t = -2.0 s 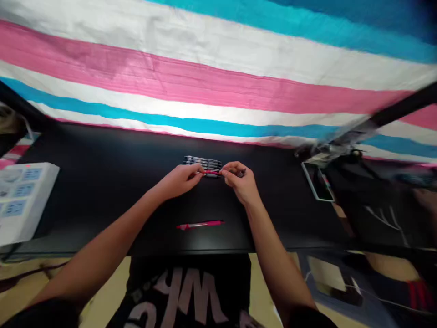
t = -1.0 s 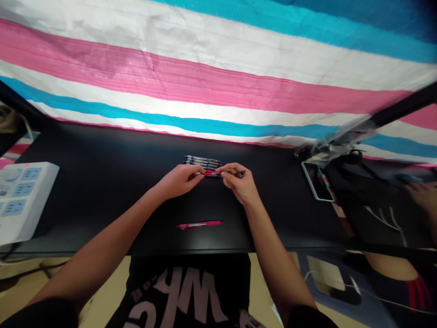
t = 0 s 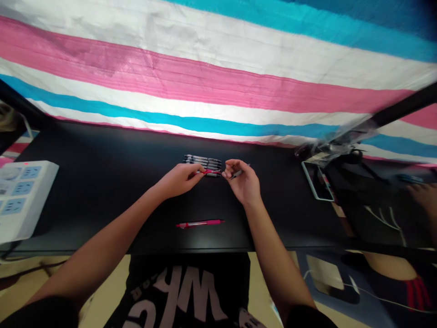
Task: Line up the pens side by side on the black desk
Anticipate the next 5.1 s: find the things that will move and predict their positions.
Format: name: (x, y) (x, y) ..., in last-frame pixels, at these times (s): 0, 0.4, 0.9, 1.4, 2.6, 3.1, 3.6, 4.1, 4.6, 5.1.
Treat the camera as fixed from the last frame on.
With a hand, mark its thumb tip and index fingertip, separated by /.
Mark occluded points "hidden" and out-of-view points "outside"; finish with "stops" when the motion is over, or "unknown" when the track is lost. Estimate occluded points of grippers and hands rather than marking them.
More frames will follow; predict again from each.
left hand: (202, 175)/(204, 177) (202, 176)/(204, 178) (202, 177)/(204, 179) (200, 177)/(202, 177) (199, 177)/(200, 176) (199, 178)/(201, 177) (200, 178)/(199, 180) (199, 177)/(201, 174) (196, 174)/(197, 174) (190, 178)/(190, 176)
right hand: (239, 158)/(229, 163) (231, 162)/(227, 167) (217, 172)/(216, 170) (212, 177)/(210, 172) (215, 173)/(215, 181) (213, 174)/(214, 179) (211, 178)/(213, 176) (218, 170)/(223, 184) (217, 175)/(217, 177) (214, 181)/(217, 182)

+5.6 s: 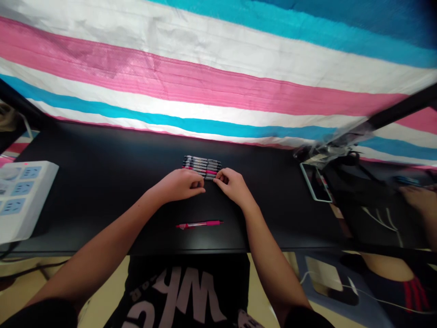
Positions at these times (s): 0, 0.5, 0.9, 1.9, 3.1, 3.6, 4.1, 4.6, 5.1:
pink retractable pen: (199, 224) (202, 210) (203, 177) (203, 181) (205, 174) (203, 173) (199, 171) (198, 169) (198, 167)
left hand: (203, 190)/(200, 191) (205, 213)/(203, 214) (203, 179)/(204, 179) (204, 183)/(199, 188) (204, 179)/(199, 186) (203, 179)/(198, 184) (201, 174)/(195, 181) (200, 172)/(195, 178) (199, 171)/(198, 172)
right hand: (215, 180)/(217, 182) (216, 175)/(217, 181) (214, 174)/(216, 188) (210, 183)/(212, 178) (223, 171)/(224, 171) (237, 161)/(237, 162) (210, 189)/(210, 190) (180, 208)/(179, 205) (213, 176)/(212, 177)

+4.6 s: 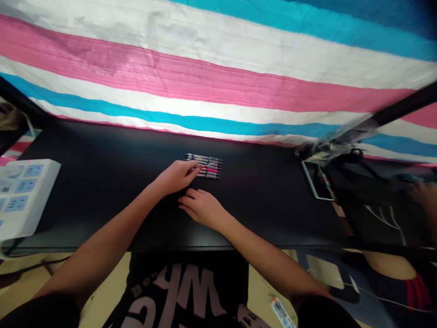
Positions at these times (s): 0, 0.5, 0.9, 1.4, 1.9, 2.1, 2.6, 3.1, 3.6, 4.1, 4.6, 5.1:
left hand: (199, 170)/(195, 176) (199, 169)/(197, 170) (198, 167)/(201, 167) (196, 168)/(195, 174) (199, 172)/(201, 173) (200, 171)/(201, 173) (199, 171)/(200, 174) (200, 172)/(201, 176) (203, 172)/(205, 173) (202, 171)/(202, 172) (199, 170)/(201, 171) (199, 173)/(200, 175)
right hand: (180, 206)/(179, 203) (213, 174)/(212, 175) (225, 165)/(220, 164) (220, 166)/(219, 168) (220, 165)/(217, 162) (221, 165)/(219, 165) (220, 165)/(219, 165) (219, 164)/(217, 165) (216, 166)/(214, 167) (214, 168)/(213, 165) (216, 167)/(215, 166) (252, 166)/(237, 171)

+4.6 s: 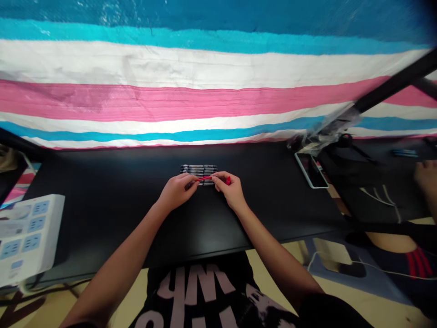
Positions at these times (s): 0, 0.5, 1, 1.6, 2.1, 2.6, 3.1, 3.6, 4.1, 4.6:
pink retractable pen: (199, 179) (200, 183) (203, 184) (204, 185) (205, 186) (202, 183) (199, 184) (207, 192) (206, 207) (203, 209)
left hand: (197, 183)/(199, 183) (198, 185)/(199, 186) (199, 187)/(202, 187) (199, 187)/(201, 188) (204, 190)/(200, 193) (197, 186)/(197, 189) (197, 187)/(199, 185) (203, 193)/(207, 189) (200, 213)/(203, 209) (197, 213)/(197, 208)
right hand: (212, 178)/(211, 177) (246, 173)/(233, 179) (238, 175)/(227, 179) (233, 177)/(223, 181) (215, 187)/(208, 187) (222, 184)/(220, 183) (217, 185)/(217, 183) (227, 196)/(225, 194) (222, 208)/(220, 207) (221, 208)/(219, 208)

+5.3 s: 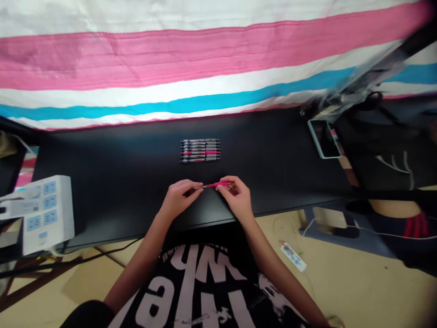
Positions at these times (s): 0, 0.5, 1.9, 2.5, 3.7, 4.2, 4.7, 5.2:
pink retractable pen: (203, 186) (201, 191) (201, 192) (200, 196) (165, 181) (168, 187) (168, 180) (178, 174)
left hand: (202, 189)/(203, 185) (202, 194)/(204, 192) (203, 195)/(204, 192) (202, 199)/(205, 199) (139, 171)/(154, 184) (140, 169)/(158, 183) (142, 169)/(154, 183) (156, 166)/(168, 176)
right hand: (218, 185)/(220, 181) (207, 193)/(208, 190) (211, 195)/(211, 189) (213, 189)/(218, 205) unknown

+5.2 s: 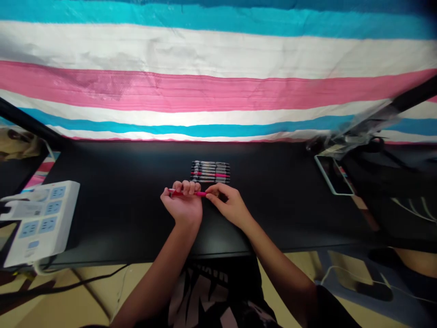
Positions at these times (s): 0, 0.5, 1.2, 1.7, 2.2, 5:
pink retractable pen: (188, 193) (197, 193) (206, 188) (206, 192) (206, 188) (212, 183)
left hand: (169, 182)/(178, 194) (179, 183)/(182, 186) (188, 179)/(190, 182) (187, 185)/(187, 184) (191, 189)/(194, 188) (212, 173)/(210, 157)
right hand: (206, 195)/(205, 193) (212, 194)/(212, 196) (222, 188)/(220, 193) (220, 190)/(219, 198) (224, 189)/(220, 190) unknown

